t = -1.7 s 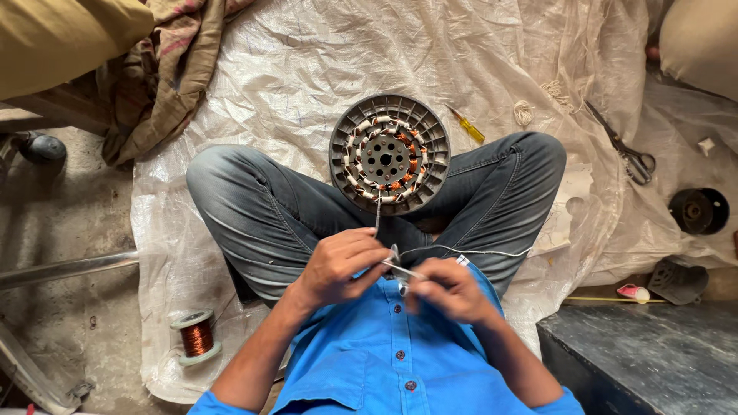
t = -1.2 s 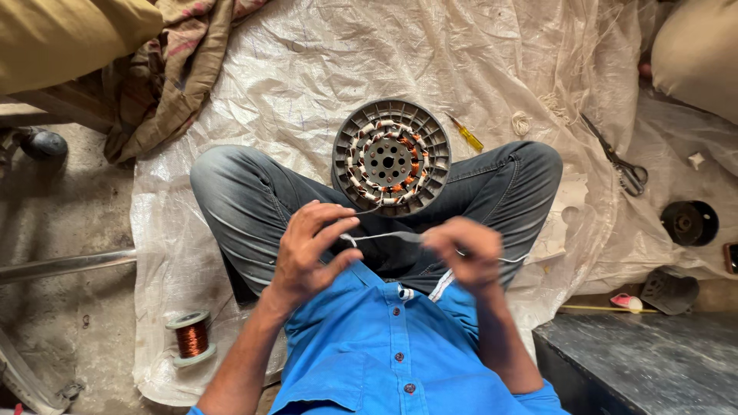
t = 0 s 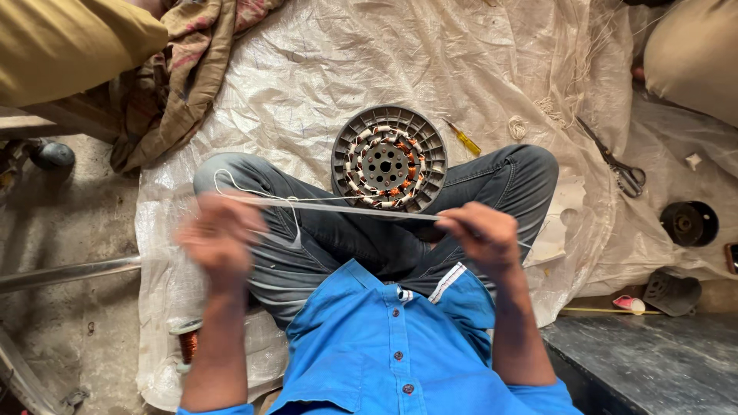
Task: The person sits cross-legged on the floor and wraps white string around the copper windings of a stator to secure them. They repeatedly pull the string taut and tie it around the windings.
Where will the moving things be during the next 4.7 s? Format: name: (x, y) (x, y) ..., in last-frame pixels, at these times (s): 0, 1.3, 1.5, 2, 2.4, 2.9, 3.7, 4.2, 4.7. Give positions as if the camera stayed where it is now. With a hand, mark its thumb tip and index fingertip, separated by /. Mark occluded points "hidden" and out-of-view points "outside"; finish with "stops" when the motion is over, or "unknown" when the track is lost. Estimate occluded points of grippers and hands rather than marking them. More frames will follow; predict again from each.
white string: (334, 209) (385, 244) (323, 202) (273, 201) (278, 197) (275, 201) stops
left hand: (206, 230)/(236, 221) (368, 258)/(372, 256) (183, 198)/(208, 196) (404, 263)/(400, 225) (385, 248)/(387, 243) (403, 248)/(408, 239) (409, 255)/(405, 251) (408, 256)/(404, 252) (389, 228)/(389, 221)
right hand: (440, 221)/(444, 215) (407, 243)/(413, 234) (457, 212)/(460, 205) (399, 254)/(401, 240) (414, 200)/(414, 192) (404, 176)/(404, 170) (396, 187)/(394, 183) (401, 184)/(401, 183) (392, 175)/(391, 168)

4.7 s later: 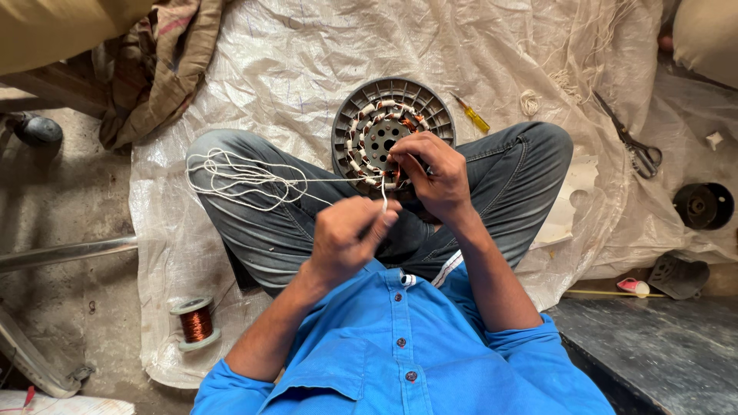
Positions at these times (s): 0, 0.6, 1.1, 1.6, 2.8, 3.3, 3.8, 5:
white string: (268, 182) (269, 182) (276, 183) (298, 185) (330, 183) (387, 183) (386, 185) (422, 218)
left hand: (394, 214)/(394, 206) (386, 190)/(380, 182) (389, 224)/(398, 231) (393, 214)/(396, 207) (396, 222)/(392, 212) (387, 214)/(380, 199) (394, 223)/(393, 206) (377, 203)/(372, 182)
right hand: (398, 156)/(397, 149) (388, 167)/(391, 152) (407, 249)/(408, 234) (575, 194)/(594, 176) (433, 201)/(449, 186) (609, 235)/(600, 228) (431, 189)/(444, 174) (461, 253)/(460, 254)

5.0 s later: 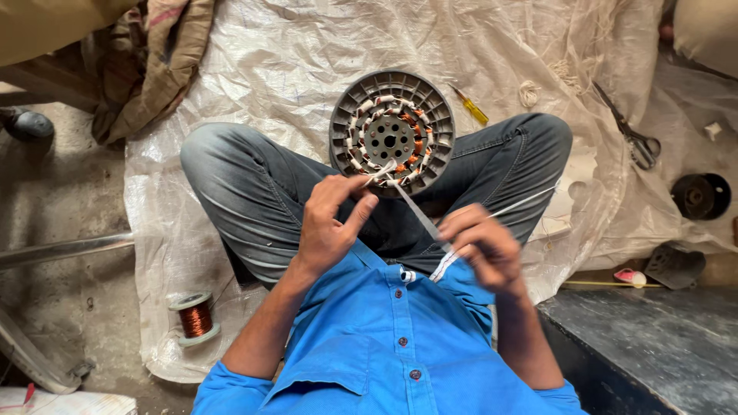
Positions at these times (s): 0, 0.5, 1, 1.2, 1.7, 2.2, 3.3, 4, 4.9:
white string: (421, 213) (434, 264) (407, 248) (386, 209) (387, 205) (400, 213) (391, 242) (411, 229) (323, 183)
left hand: (376, 198)/(371, 177) (411, 264)/(428, 256) (402, 261)/(409, 241) (373, 181)/(371, 166) (388, 182)/(388, 167) (382, 193)/(384, 165) (373, 218)/(383, 203) (309, 262)/(309, 236) (109, 199)/(115, 197)
right hand: (460, 249)/(459, 250) (462, 257)/(454, 246) (397, 208)/(394, 201) (402, 212)/(396, 209) (389, 222)/(384, 215) (407, 240)/(403, 237) (394, 266)/(400, 262) (625, 216)/(627, 207) (507, 184)/(506, 175)

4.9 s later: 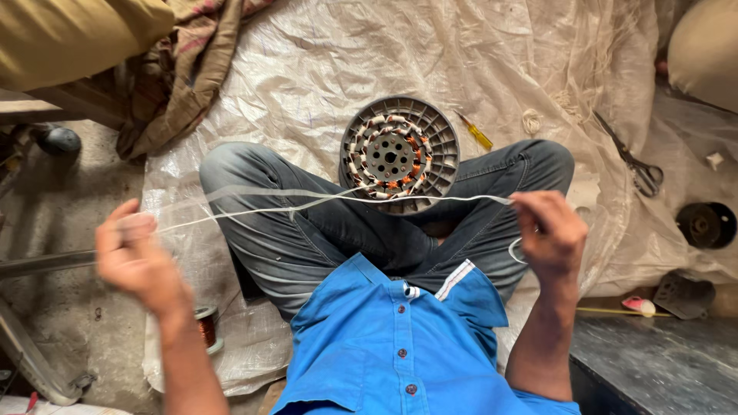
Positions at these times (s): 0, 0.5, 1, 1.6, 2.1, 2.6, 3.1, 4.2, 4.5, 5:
white string: (334, 198) (330, 228) (309, 193) (309, 194) (274, 202) (278, 200) (273, 199) (271, 196) stops
left hand: (134, 210)/(140, 208) (314, 266)/(318, 270) (385, 264)/(376, 216) (163, 187)/(164, 174) (417, 260)/(418, 236) (369, 259)/(361, 272) (434, 292)/(426, 287) (314, 301)/(337, 232) (362, 216)/(380, 211) (378, 205)/(373, 185)
right hand: (510, 202)/(509, 193) (418, 251)/(414, 242) (390, 251)/(388, 240) (488, 192)/(491, 186) (416, 258)/(416, 245) (437, 216)/(433, 204) (406, 164)/(413, 158) (418, 197)/(423, 193) (410, 232)/(411, 226) (425, 202)/(430, 200)

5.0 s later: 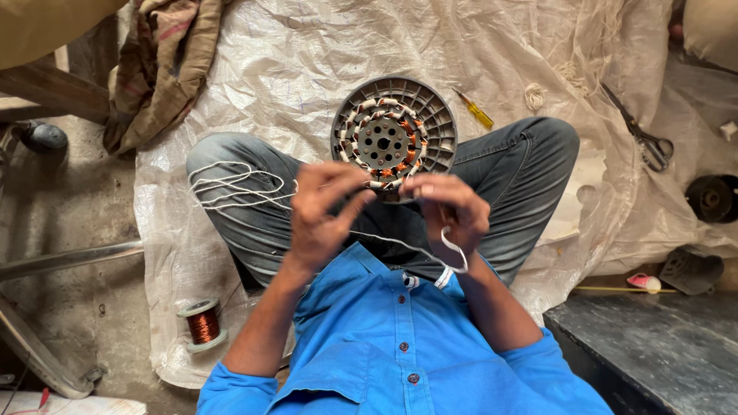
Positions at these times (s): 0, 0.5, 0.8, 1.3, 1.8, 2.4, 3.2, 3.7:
stator with copper windings: (383, 144) (382, 143) (381, 144) (379, 144) (381, 141) (408, 144) stops
white string: (254, 191) (252, 189) (249, 190) (249, 191) (251, 189) (272, 197) (404, 179) (372, 190)
left hand: (371, 197)/(364, 176) (376, 191)/(360, 157) (378, 190)/(361, 155) (379, 193)/(362, 159) (378, 188)/(367, 173) (403, 234)/(399, 223) (360, 223)/(370, 233) (380, 223)/(380, 236)
right hand: (419, 192)/(424, 191) (402, 163)/(412, 161) (402, 160)/(412, 158) (402, 159)/(411, 155) (386, 152)/(388, 144) (390, 178)/(391, 174) (693, 176)/(696, 165) (410, 202)/(423, 185)

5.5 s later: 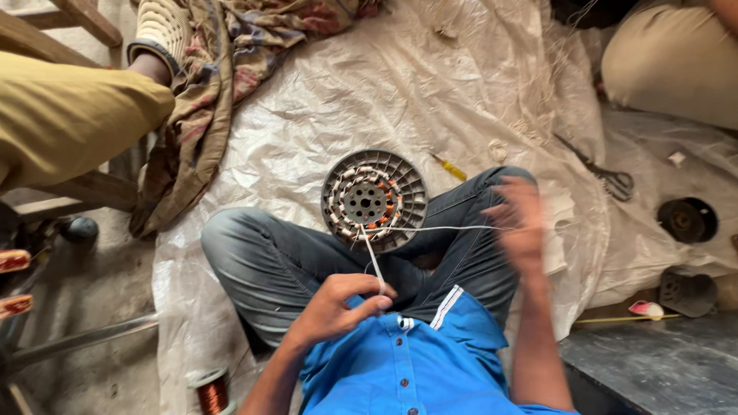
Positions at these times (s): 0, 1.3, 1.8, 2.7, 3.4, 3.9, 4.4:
white string: (375, 254) (377, 230) (387, 228) (386, 222) (411, 239) (476, 242) (481, 244)
left hand: (384, 302)/(386, 294) (381, 239)/(393, 232) (368, 226)/(365, 218) (390, 243)/(382, 220) (382, 243)/(378, 222) stops
right hand: (496, 218)/(504, 195) (387, 250)/(387, 239) (393, 245)/(398, 240) (397, 210)/(404, 196) (420, 244)/(424, 242) (567, 234)/(568, 228) (408, 242)/(421, 227)

